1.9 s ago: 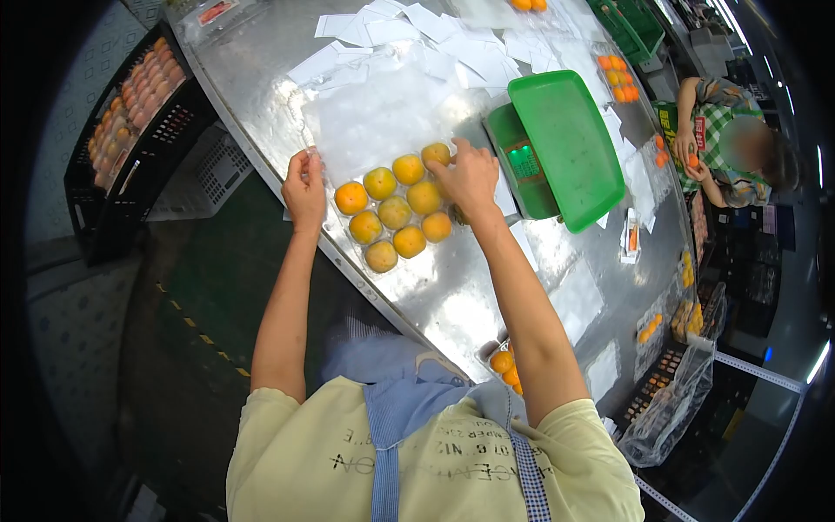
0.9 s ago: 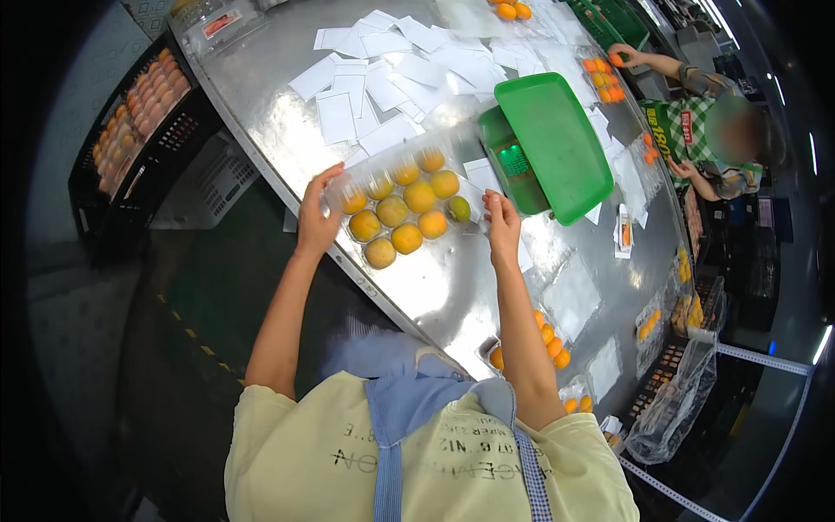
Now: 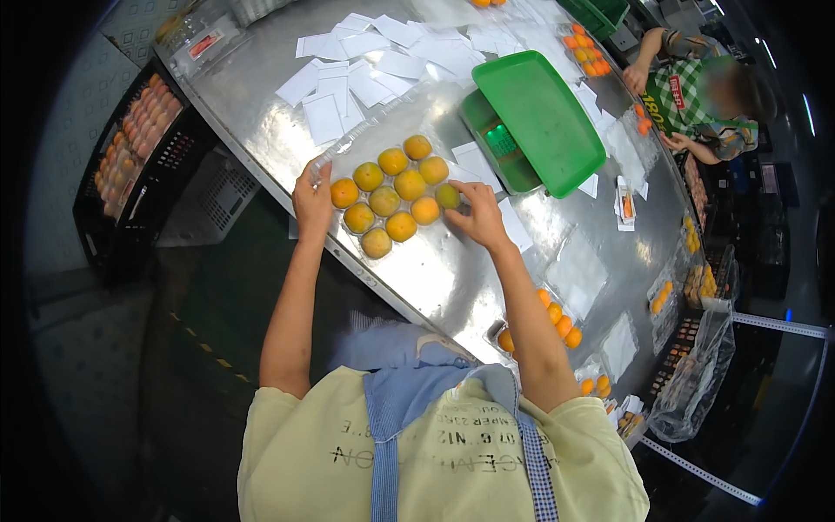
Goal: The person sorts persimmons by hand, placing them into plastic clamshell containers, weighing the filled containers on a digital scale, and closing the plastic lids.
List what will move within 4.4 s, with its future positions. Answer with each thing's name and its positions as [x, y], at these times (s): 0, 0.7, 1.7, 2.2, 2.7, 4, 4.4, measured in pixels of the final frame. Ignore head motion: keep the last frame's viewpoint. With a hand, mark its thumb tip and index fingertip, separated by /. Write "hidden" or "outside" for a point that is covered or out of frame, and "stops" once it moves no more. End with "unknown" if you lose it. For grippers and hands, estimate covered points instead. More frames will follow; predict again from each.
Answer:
clear clamshell of yellow-green persimmons: [391, 191] [393, 190] [395, 191] [412, 214] [441, 224] [438, 222] [437, 232]
left hand: [328, 163]/[325, 161] [330, 183]/[335, 163] [344, 249]/[369, 224] [406, 266]/[415, 270] [404, 255]/[405, 259] [385, 212]/[383, 219] [385, 224]/[382, 233]
right hand: [450, 211]/[454, 185] [450, 202]/[454, 181] [448, 208]/[438, 218] [458, 249]/[450, 253] [458, 276]/[452, 276] [492, 249]/[485, 254] [488, 267]/[486, 271]

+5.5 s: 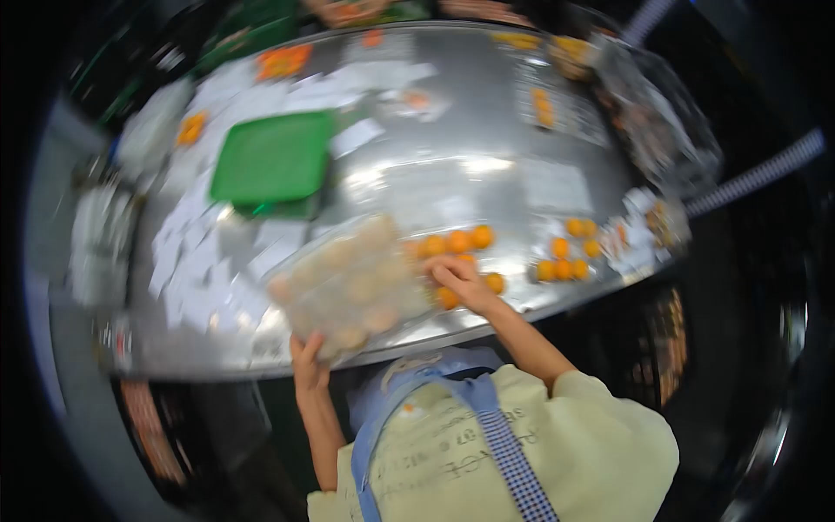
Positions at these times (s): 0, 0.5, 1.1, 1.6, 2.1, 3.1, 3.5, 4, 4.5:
clear clamshell of yellow-green persimmons: [350, 284] [584, 227] [687, 218] [678, 215] stops
yellow-orange persimmon with green calyx: [421, 303] [421, 303] [421, 303] [421, 303] [421, 303] [421, 303] [421, 303] [421, 303] [440, 317]
left hand: [322, 332]/[313, 307] [567, 273]/[547, 245] [558, 262]/[552, 257] [561, 263]/[557, 260] [534, 273]/[528, 270] [389, 298]/[385, 294] [381, 247]/[375, 243] [392, 211]/[391, 214] [379, 241]/[376, 239]
right hand: [434, 271]/[421, 272] [613, 252]/[606, 240] [702, 226]/[695, 225] [695, 222]/[686, 225] [699, 225]/[695, 240] [580, 246]/[580, 243] [523, 285]/[518, 281] [507, 290]/[505, 289] [514, 267]/[512, 265]

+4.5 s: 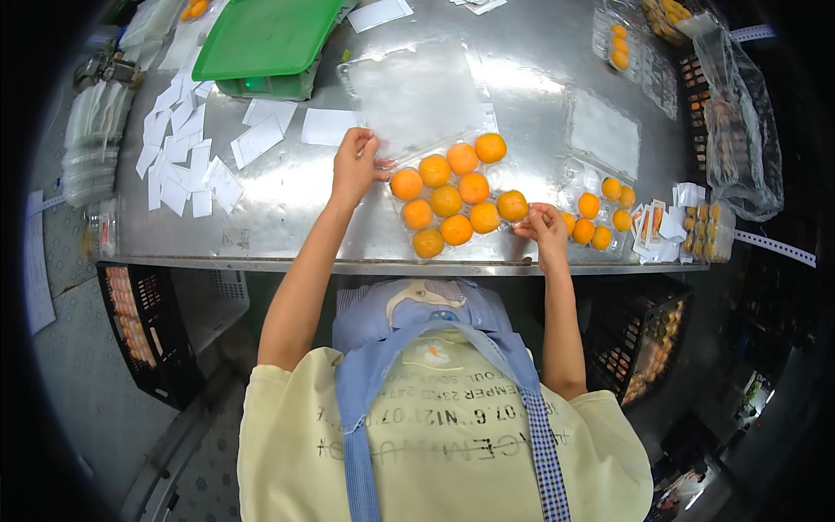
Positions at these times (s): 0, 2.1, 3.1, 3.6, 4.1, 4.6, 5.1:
clear clamshell of orange persimmons: [454, 191] hidden [258, 25] stops
yellow-orange persimmon: [491, 147] hidden outside outside outside outside outside
orange persimmon: [462, 158] hidden outside stops
yellow-orange persimmon with green calyx: [428, 241] hidden [211, 61] stops

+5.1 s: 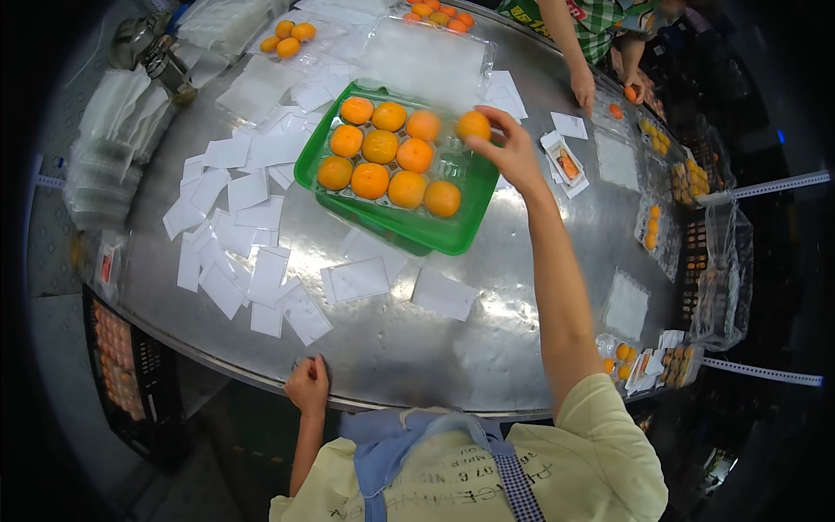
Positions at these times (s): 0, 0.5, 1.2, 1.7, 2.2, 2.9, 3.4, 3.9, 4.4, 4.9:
yellow-orange persimmon: [474, 128] [507, 200] [494, 163] [484, 139] [528, 295] [527, 361] [527, 365] [528, 366] [530, 368] [535, 366]
orange persimmon: [423, 127] [423, 127] [421, 123] [461, 110] [524, 267] [522, 343] stops
yellow-orange persimmon with green calyx: [334, 172] [334, 172] [334, 172] [334, 172] [334, 172] [334, 173] [320, 190] [332, 215] [335, 171] [335, 174]
left hand: [318, 357]/[315, 374] [318, 357]/[315, 372] [316, 358]/[313, 374] [315, 357]/[312, 374] [317, 356]/[315, 371] [342, 192]/[335, 156] [295, 180]/[329, 164] [325, 213]/[338, 183] [341, 188]/[336, 152] [345, 187]/[334, 159]
right hand: [473, 143]/[476, 112] [496, 183]/[489, 163] [419, 134]/[428, 109] [470, 107]/[458, 108] [524, 274]/[522, 261] [514, 355]/[538, 332] [538, 352]/[543, 339] [540, 352]/[543, 340] [542, 354]/[543, 343] [551, 348]/[548, 340]

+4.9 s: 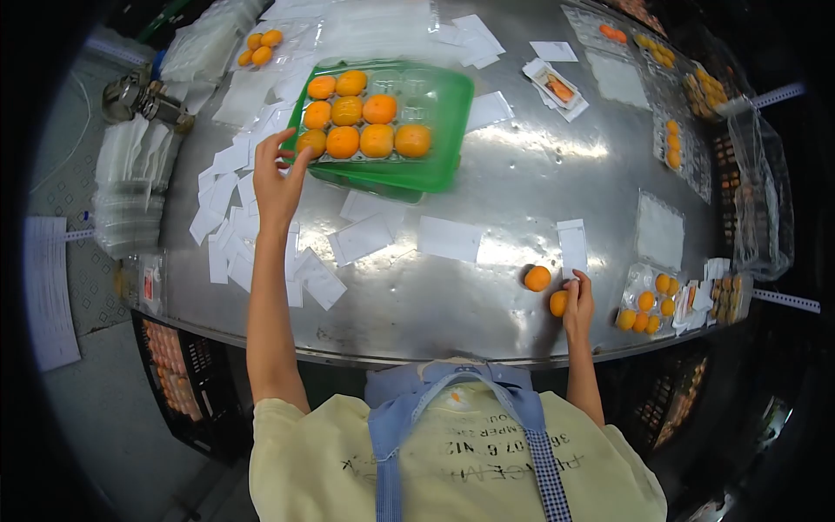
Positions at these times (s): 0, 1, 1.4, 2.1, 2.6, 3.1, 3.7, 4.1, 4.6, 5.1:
yellow-orange persimmon: [560, 304] [568, 305] [590, 306] stops
orange persimmon: [538, 278] [538, 278] [559, 283] [573, 295] stops
bright orange persimmon: [646, 300] [646, 300] [646, 300] [646, 300] [645, 311] [628, 320] [611, 323] [591, 330] [586, 343] [603, 343]
yellowish persimmon: [652, 324] [652, 324] [652, 324] [652, 324] [652, 324] [652, 324] [652, 324] [652, 323] [648, 322] [630, 327]
left hand: [313, 152]/[298, 132] [510, 301]/[511, 280] [575, 287]/[566, 271] [587, 288]/[583, 274] [636, 316]/[637, 297] [640, 310]/[637, 308] [628, 308]/[622, 309] [609, 318]/[611, 320] [608, 331]/[610, 327] [625, 348]/[629, 327]
right hand: [573, 282]/[571, 274] [565, 318]/[585, 297] [591, 318]/[611, 301] [648, 302]/[659, 299] [643, 323]/[664, 305] [636, 323]/[638, 307] [629, 318]/[626, 305] [659, 329]/[669, 316] [653, 335]/[667, 322] [652, 341]/[642, 321]

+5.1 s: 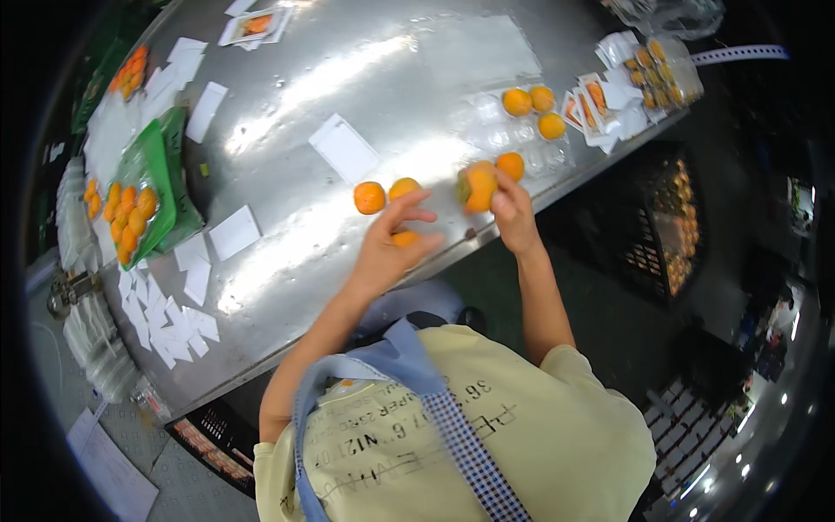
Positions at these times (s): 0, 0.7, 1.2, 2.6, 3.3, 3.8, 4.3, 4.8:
bright orange persimmon: [406, 243] [392, 259] [391, 271] [231, 375] [199, 337] [192, 330] [196, 320] [172, 318]
yellowish persimmon: [478, 187] [401, 222] [396, 229] [225, 339] [195, 304] [193, 300] [197, 289] [168, 284]
deep orange persimmon: [509, 167] [509, 167] [510, 167] [205, 339] [129, 271] [97, 201] [118, 175] [90, 236]
left hand: [437, 234]/[430, 199] [413, 235]/[405, 210] [401, 234]/[405, 219] [206, 353]/[213, 328] [179, 319]/[189, 297] [175, 310]/[185, 287] [181, 301]/[194, 286] [153, 298]/[167, 282]
right hand: [492, 196]/[471, 174] [503, 165]/[510, 155] [506, 177]/[523, 155] [228, 337]/[202, 320] [144, 275]/[135, 240] [104, 202]/[102, 176] [129, 174]/[123, 150] [142, 300]/[132, 281]

